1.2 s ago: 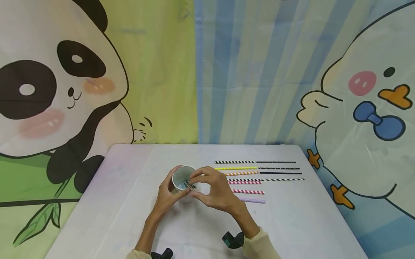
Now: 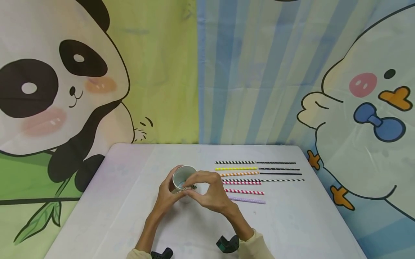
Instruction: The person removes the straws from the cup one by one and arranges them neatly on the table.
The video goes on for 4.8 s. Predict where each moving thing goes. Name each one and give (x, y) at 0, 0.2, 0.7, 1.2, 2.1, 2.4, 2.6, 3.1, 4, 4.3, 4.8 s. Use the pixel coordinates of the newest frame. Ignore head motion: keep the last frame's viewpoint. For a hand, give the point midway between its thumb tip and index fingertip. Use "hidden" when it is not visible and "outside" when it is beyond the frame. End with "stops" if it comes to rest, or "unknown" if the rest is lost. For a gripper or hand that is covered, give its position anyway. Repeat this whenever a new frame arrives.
black and white striped straw: (186, 188) (184, 188) (179, 190) (178, 184) (193, 174) (205, 172) (214, 171) (236, 172) (278, 180) (282, 183) (286, 186)
right hand: (181, 190) (178, 191) (173, 192) (174, 188) (191, 174) (200, 173) (208, 172) (228, 172) (259, 181) (263, 184) (266, 187)

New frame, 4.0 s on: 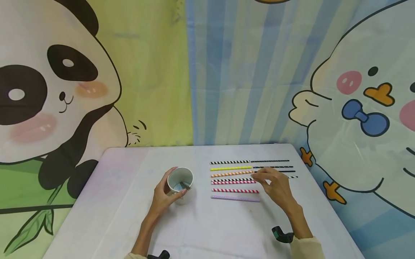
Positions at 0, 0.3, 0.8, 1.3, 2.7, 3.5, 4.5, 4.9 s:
black and white striped straw: (271, 178) (276, 180) stops
right hand: (253, 180) (257, 182) (260, 185) (260, 184) (259, 182) (228, 177) (184, 192) (183, 193)

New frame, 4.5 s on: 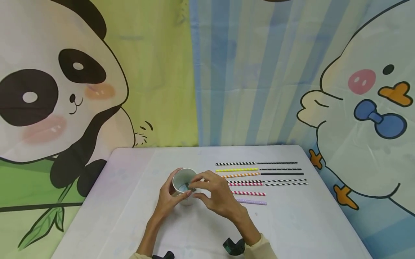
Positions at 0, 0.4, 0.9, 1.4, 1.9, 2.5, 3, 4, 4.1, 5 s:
black finely dotted straw: hidden (189, 186) (186, 190) (181, 191) (179, 188) (193, 182) (223, 173) (271, 177) (274, 178) (286, 188)
right hand: (189, 194) (188, 194) (186, 196) (181, 194) (178, 187) (195, 178) (219, 172) (254, 178) (256, 179) (269, 189)

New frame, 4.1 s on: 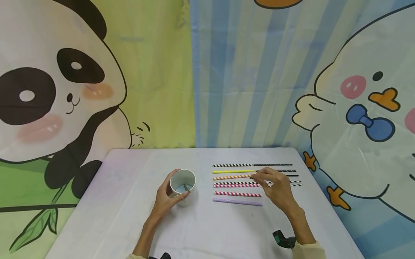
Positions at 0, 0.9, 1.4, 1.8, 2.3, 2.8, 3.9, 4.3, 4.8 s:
black finely dotted straw: (270, 179) (282, 189) (287, 194) stops
right hand: (253, 181) (265, 190) (268, 194) (267, 196) (266, 196) (267, 195) (208, 185) (190, 191) (186, 190)

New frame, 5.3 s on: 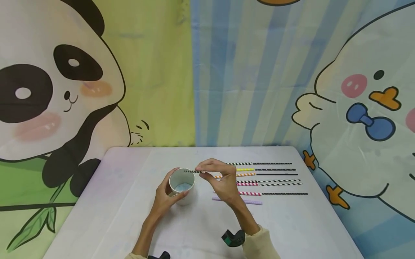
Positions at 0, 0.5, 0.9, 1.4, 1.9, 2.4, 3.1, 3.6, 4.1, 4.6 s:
black straw with white motifs: (195, 171) (217, 167) (238, 166) (261, 171) (270, 175) (280, 186) (284, 197) (287, 201) stops
right hand: (196, 173) (212, 167) (231, 167) (249, 172) (255, 178) (262, 189) (267, 199) (268, 202) stops

